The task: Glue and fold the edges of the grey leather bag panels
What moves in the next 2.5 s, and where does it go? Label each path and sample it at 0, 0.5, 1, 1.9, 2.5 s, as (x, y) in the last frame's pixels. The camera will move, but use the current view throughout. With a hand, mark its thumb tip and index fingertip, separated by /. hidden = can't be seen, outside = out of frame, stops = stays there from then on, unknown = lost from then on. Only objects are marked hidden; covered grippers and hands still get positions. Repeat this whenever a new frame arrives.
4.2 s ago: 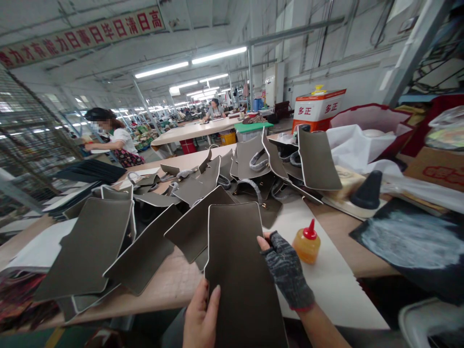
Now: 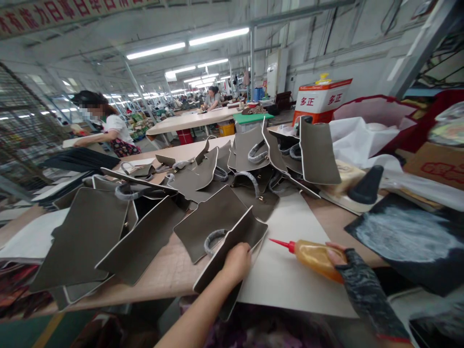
glue squeeze bottle with red nozzle: (318, 258) (296, 248) (297, 245) (295, 261) (291, 280)
right hand: (332, 253)/(329, 248) (309, 243)/(310, 237) (309, 240)/(310, 234) (306, 253)/(305, 247) (302, 270)/(301, 265)

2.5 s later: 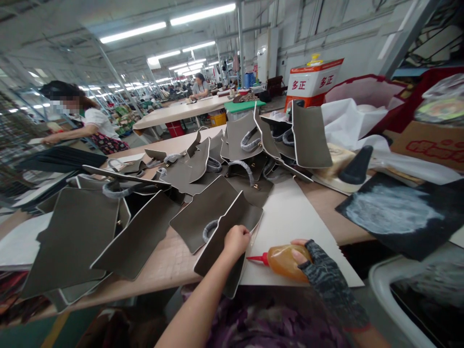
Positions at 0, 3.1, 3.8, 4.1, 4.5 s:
glue squeeze bottle with red nozzle: (286, 262) hidden (308, 234) (308, 233) (300, 226)
grey leather bag panel with handle: (228, 237) (195, 183) stops
grey leather bag panel with handle: (202, 212) (208, 214) (217, 232) stops
left hand: (248, 236)/(250, 237) (193, 210)/(193, 209) (247, 240)/(242, 235) (242, 237)/(240, 234) (238, 233)/(243, 227)

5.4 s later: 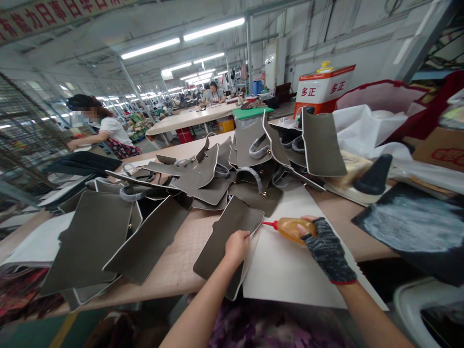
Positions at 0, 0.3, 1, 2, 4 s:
glue squeeze bottle with red nozzle: (293, 229) (293, 231) (293, 239) (287, 262) (323, 224)
grey leather bag panel with handle: (225, 241) (226, 241) (226, 241) (226, 242) (231, 253)
left hand: (248, 238)/(252, 234) (249, 238)/(251, 234) (249, 238)/(252, 234) (249, 239)/(251, 234) (219, 237)/(220, 230)
right hand: (302, 227)/(303, 220) (301, 226)/(303, 219) (302, 232)/(302, 227) (294, 253)/(294, 246) (314, 234)/(323, 233)

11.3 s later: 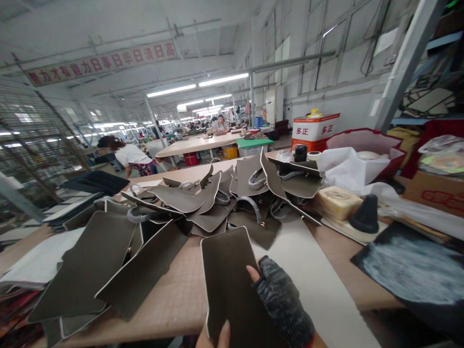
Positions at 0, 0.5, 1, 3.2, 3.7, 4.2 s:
grey leather bag panel with handle: (233, 288) (240, 294) (232, 295) (177, 199) stops
grey leather bag panel with handle: (273, 178) (273, 178) (273, 178) (269, 169) (264, 210) (226, 276)
right hand: (253, 265)/(255, 270) (251, 248)/(252, 260) (255, 281)/(258, 288) (265, 188)/(271, 183) (295, 221)/(293, 213) (275, 260)/(260, 252)

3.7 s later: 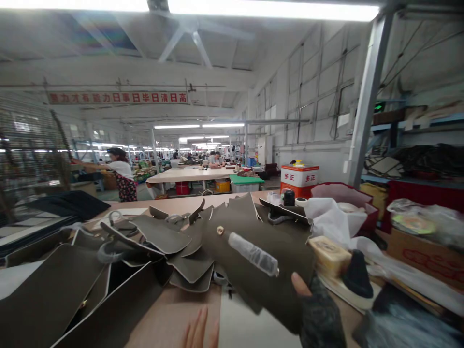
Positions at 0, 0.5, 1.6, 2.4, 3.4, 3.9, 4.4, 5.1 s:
grey leather bag panel with handle: (260, 263) outside outside outside outside outside outside outside
right hand: (291, 278)/(288, 267) (271, 332)/(253, 317) outside outside outside outside outside outside

